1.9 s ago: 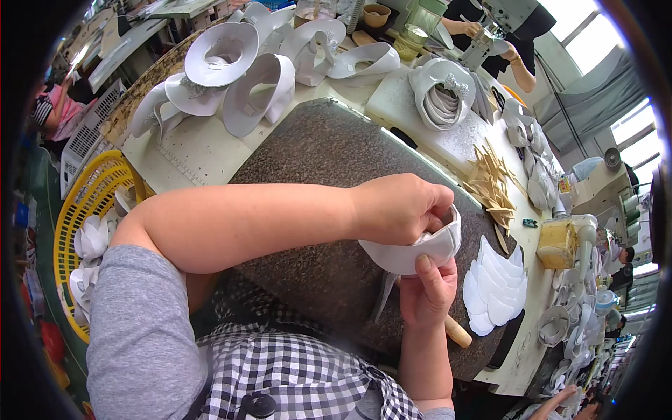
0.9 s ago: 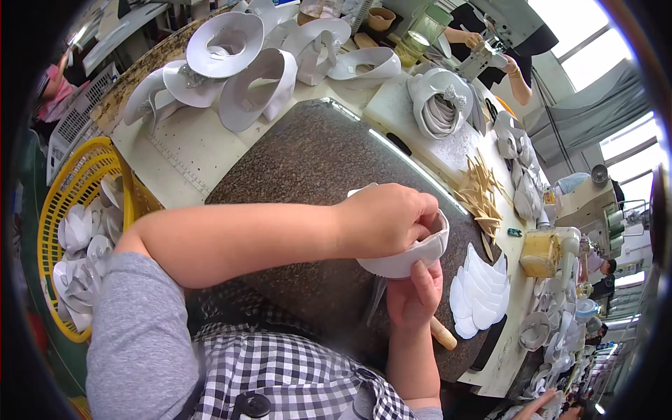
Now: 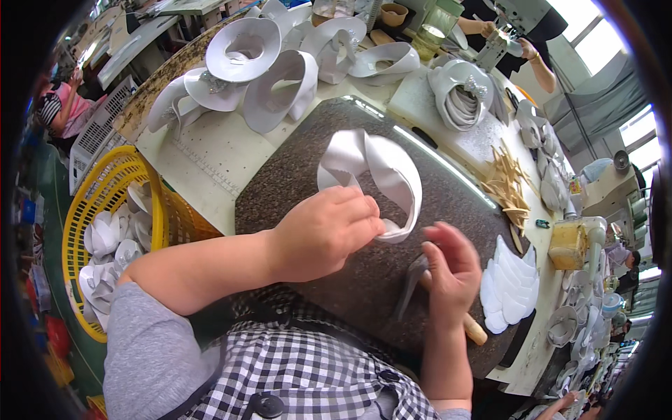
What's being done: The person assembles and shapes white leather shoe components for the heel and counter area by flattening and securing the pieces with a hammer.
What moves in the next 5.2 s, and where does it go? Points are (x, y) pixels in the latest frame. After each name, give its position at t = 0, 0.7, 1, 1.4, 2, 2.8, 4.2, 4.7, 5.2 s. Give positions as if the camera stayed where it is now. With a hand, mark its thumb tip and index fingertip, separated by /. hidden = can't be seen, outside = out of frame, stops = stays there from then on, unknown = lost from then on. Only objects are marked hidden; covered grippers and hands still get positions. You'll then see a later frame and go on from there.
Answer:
white leather shoe upper with sparkly bow: (376, 181) (373, 196) (367, 193) (366, 198) (409, 215) (360, 224) (366, 228) (360, 228) (376, 224)
left hand: (365, 240)/(381, 229) (350, 260)/(364, 244) (349, 263)/(355, 249) (344, 262)/(354, 251) (395, 181)/(403, 197) (362, 155)/(371, 174) (327, 256)/(346, 241) (315, 289)/(335, 269) (335, 236)/(333, 206)
right hand: (419, 247)/(427, 231) (384, 256)/(382, 251) (371, 258)/(374, 253) (368, 256)/(371, 252) (383, 217)/(390, 192) (386, 231)/(387, 222) (373, 275)/(363, 248) (375, 288)/(358, 264) (369, 266)/(367, 244)

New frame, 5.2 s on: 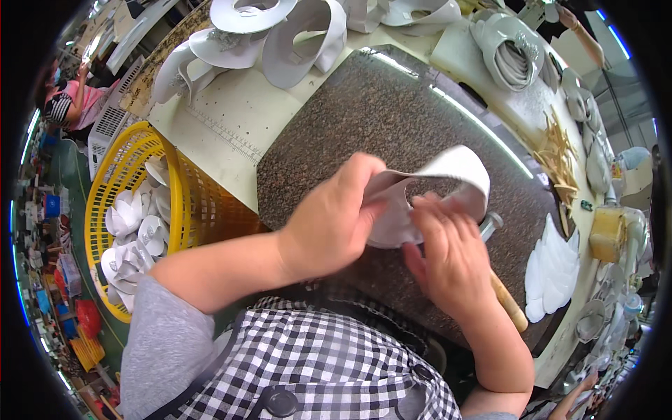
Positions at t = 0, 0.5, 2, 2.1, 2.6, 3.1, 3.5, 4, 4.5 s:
white leather shoe upper with sparkly bow: (425, 195) (432, 179) (429, 193) (427, 185) (427, 199) (415, 209) (433, 201) (422, 201) (419, 206)
left hand: (377, 208)/(375, 172) (401, 231)/(424, 205) (423, 254)/(442, 231) (424, 246)/(438, 226) (363, 250)/(375, 219) (414, 265)/(447, 202) (433, 243)/(436, 234) (428, 239)/(431, 231) (423, 254)/(433, 237)
right hand: (414, 244)/(413, 218) (444, 240)/(441, 210) (464, 271)/(473, 252) (470, 264)/(492, 241) (467, 215)/(467, 188) (460, 223)/(462, 203) stops

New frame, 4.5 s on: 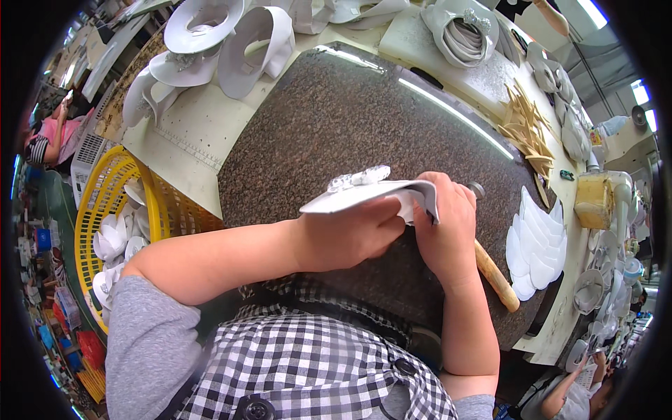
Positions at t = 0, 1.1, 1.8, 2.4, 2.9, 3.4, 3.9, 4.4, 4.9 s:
white leather shoe upper with sparkly bow: (376, 194) (385, 161) (407, 161) (405, 161) (384, 179) (384, 175) (386, 174) (375, 183) (385, 173)
left hand: (386, 243)/(393, 224) (379, 220)/(386, 205) (349, 207)/(353, 179) (346, 180)/(348, 168) (332, 196)/(348, 174) (329, 196)/(341, 180) (325, 202)/(337, 188) (309, 207)/(316, 196) (317, 218)/(337, 198)
right hand: (422, 203)/(421, 185) (418, 212)/(434, 164) (398, 211)/(396, 184) (392, 200)/(391, 184) (371, 225)/(378, 210) (369, 220)/(371, 182) (362, 222)/(366, 188) (366, 234)/(365, 202) (395, 238)/(390, 206)

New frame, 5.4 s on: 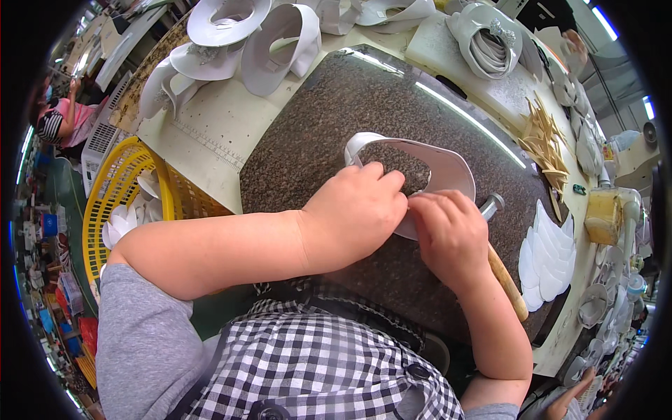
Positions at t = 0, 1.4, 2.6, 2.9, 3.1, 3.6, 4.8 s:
white leather shoe upper with sparkly bow: (416, 175) (399, 188) (384, 193) (389, 201) (386, 192) (373, 141) (402, 167)
hammer with wooden handle: (496, 262) (496, 262) (496, 262) (496, 262) (496, 262) (496, 262) (465, 223)
left hand: (387, 221)/(387, 210) (353, 221)/(380, 190) (391, 288)/(417, 227) (341, 246)/(354, 187) (354, 233)/(365, 184) (357, 209)/(372, 199) (387, 167)/(377, 170)
right hand: (419, 223)/(412, 204) (414, 238)/(407, 214) (440, 216)/(443, 191) (436, 223)/(436, 193) (431, 207)/(431, 175) (470, 202)/(460, 166) (447, 237)/(459, 215)

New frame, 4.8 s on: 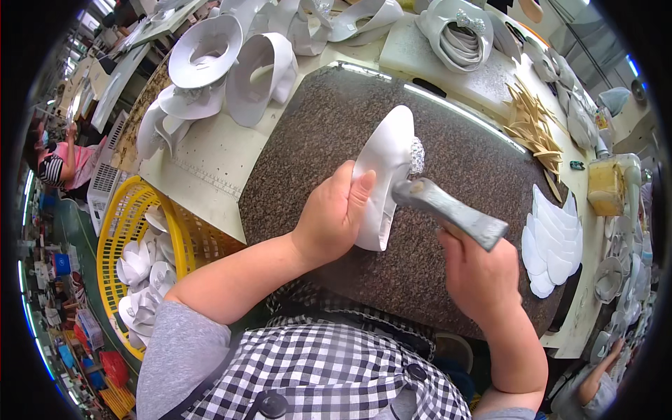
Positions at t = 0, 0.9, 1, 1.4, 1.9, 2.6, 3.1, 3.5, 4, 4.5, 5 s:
white leather shoe upper with sparkly bow: (386, 176) (391, 189) (389, 191) (390, 229) (395, 191) (392, 219) (389, 219) (371, 280) (371, 287) (364, 288) (358, 293)
hammer with wooden handle: (454, 223) (441, 233) (449, 241) (424, 281) (471, 236) (453, 252) (452, 260) (477, 275) (450, 290) (438, 289) (429, 297)
left hand: (370, 179)/(364, 182) (391, 185)/(373, 181) (382, 209)/(367, 198) (380, 252)/(368, 222) (366, 217)/(371, 195) (361, 271)/(359, 264) (359, 257)/(356, 239) (356, 240)/(365, 215) (372, 264)/(370, 258) (367, 261)/(368, 252) (361, 264)/(374, 259)
right hand: (440, 238)/(449, 215) (435, 251)/(440, 238) (434, 264)/(438, 250) (415, 288)/(417, 277) (462, 244)/(463, 228) (445, 271)/(445, 251) (447, 284)/(451, 265) (475, 298)/(474, 284) (436, 306)/(440, 296) (432, 304)/(433, 295) (422, 307)/(426, 291)

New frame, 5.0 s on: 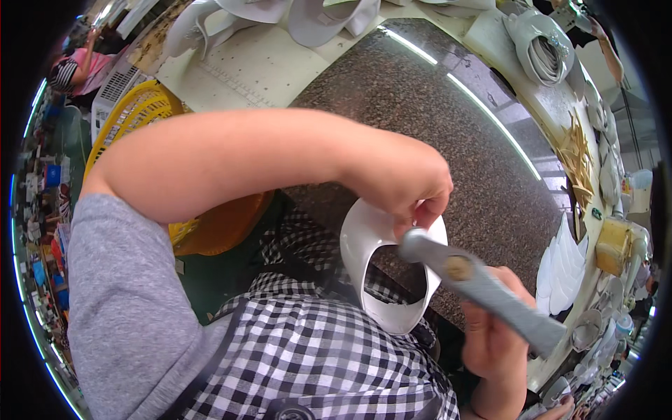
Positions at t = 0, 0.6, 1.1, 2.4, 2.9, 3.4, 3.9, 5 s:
white leather shoe upper with sparkly bow: (393, 262) (398, 255) (406, 254) (547, 48) (557, 53) stops
hammer with wooden handle: (478, 286) (534, 273) (515, 257) stops
white leather shoe upper with sparkly bow: (454, 1) (454, 1) (454, 1) outside (513, 90) (437, 183) (454, 208) (464, 176)
left hand: (400, 232)/(413, 229) (390, 173)/(393, 170) (407, 204)/(430, 192) (502, 11)/outside (523, 119)/(522, 88) (482, 60)/(483, 73) (462, 112)/(493, 180) (504, 96)/(496, 112)
right hand: (459, 294)/(466, 278) (500, 285)/(510, 265) (398, 343)/(394, 315) (534, 102)/(554, 71) (515, 147)/(529, 129) (487, 194)/(508, 166) (503, 207)/(540, 183) (507, 193)/(527, 171)

